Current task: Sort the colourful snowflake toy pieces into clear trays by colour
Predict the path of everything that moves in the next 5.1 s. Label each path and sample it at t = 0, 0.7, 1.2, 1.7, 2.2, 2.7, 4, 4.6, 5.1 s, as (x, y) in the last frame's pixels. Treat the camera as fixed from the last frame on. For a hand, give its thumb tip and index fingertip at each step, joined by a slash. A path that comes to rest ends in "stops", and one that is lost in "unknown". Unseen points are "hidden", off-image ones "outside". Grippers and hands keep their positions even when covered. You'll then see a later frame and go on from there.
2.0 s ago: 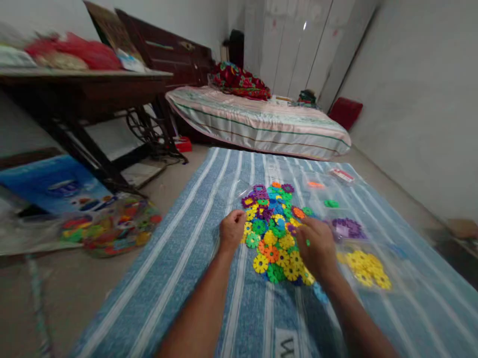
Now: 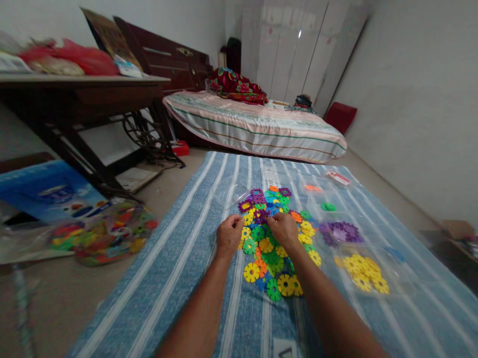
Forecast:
purple ring-shaped snowflake piece: (264, 216) (292, 234) (274, 243) (274, 243) (271, 242) (344, 214) hidden hidden hidden
purple snowflake piece: hidden hidden hidden hidden hidden hidden (292, 224) (277, 233) (272, 246)
right hand: (269, 218)/(268, 226) (301, 231)/(306, 246) (318, 230)/(317, 243) (312, 235)/(309, 233) (269, 256)/(271, 248) (334, 219)/(340, 217) (296, 228)/(292, 219) (279, 239)/(284, 239) (278, 245)/(279, 247)

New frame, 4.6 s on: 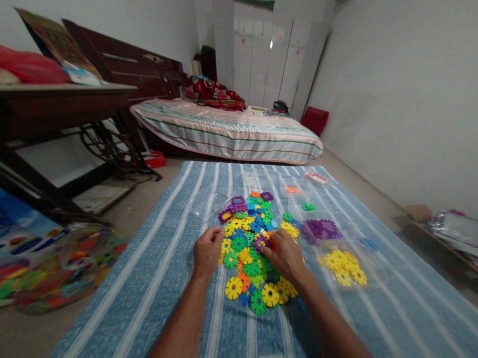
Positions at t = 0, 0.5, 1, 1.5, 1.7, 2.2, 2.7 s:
purple snowflake piece: (261, 243) (255, 258) (329, 226) hidden hidden hidden hidden
left hand: (223, 231)/(223, 233) (223, 232)/(223, 232) (223, 232)/(223, 233) (229, 237)/(229, 234) (236, 240)/(237, 235) (242, 244)/(243, 238) (243, 241)/(239, 234)
right hand: (263, 248)/(268, 247) (262, 256)/(263, 257) (321, 217)/(320, 220) (280, 247)/(282, 242) (278, 250)/(276, 245) (280, 246)/(279, 251) (278, 243)/(277, 246)

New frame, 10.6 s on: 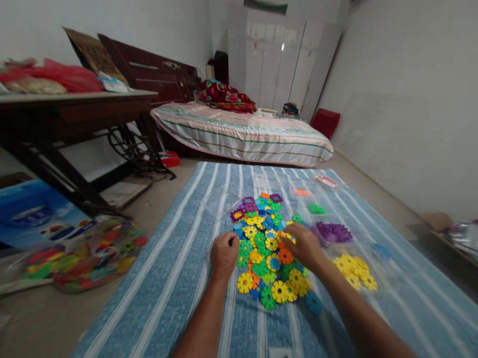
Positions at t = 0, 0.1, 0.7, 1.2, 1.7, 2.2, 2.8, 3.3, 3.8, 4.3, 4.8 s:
yellow snowflake piece: hidden hidden hidden hidden hidden hidden hidden (276, 246) (277, 247) (301, 245) hidden
right hand: (284, 236)/(282, 234) (272, 252)/(270, 246) (269, 246)/(269, 253) (279, 236)/(279, 243) (293, 211)/(294, 213) (269, 265)/(269, 268) (306, 196)/(307, 201) (275, 251)/(279, 247) (275, 252)/(277, 247) (295, 248)/(299, 241) (319, 270)/(321, 266)

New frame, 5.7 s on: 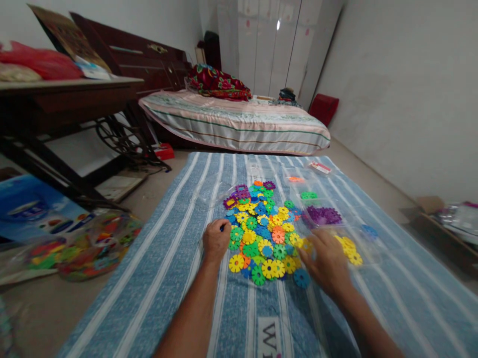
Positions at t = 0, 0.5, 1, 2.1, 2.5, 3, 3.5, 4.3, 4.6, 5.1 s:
yellow snowflake piece: hidden hidden hidden (280, 269) (277, 267) (337, 246) hidden hidden hidden hidden
yellow snowflake piece: hidden hidden hidden hidden hidden (289, 264) (289, 264) (297, 254) (343, 248) hidden
right hand: (303, 248)/(306, 241) (284, 272)/(282, 261) (272, 276)/(268, 270) (279, 275)/(280, 265) (281, 273)/(276, 271) (326, 240)/(323, 240) (293, 268)/(289, 263) (298, 261)/(293, 263) (332, 239)/(329, 240) (296, 263)/(297, 263)

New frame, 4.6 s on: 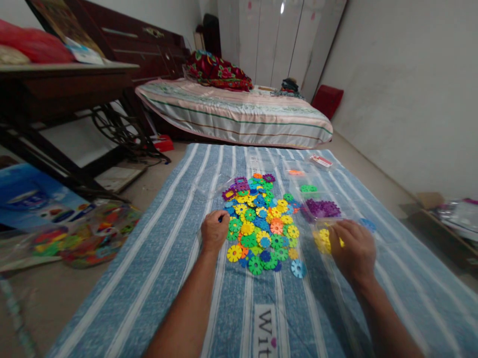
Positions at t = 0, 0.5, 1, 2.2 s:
right hand: (329, 231)/(326, 232) (293, 255)/(294, 254) (293, 251)/(291, 259) (278, 250)/(276, 247)

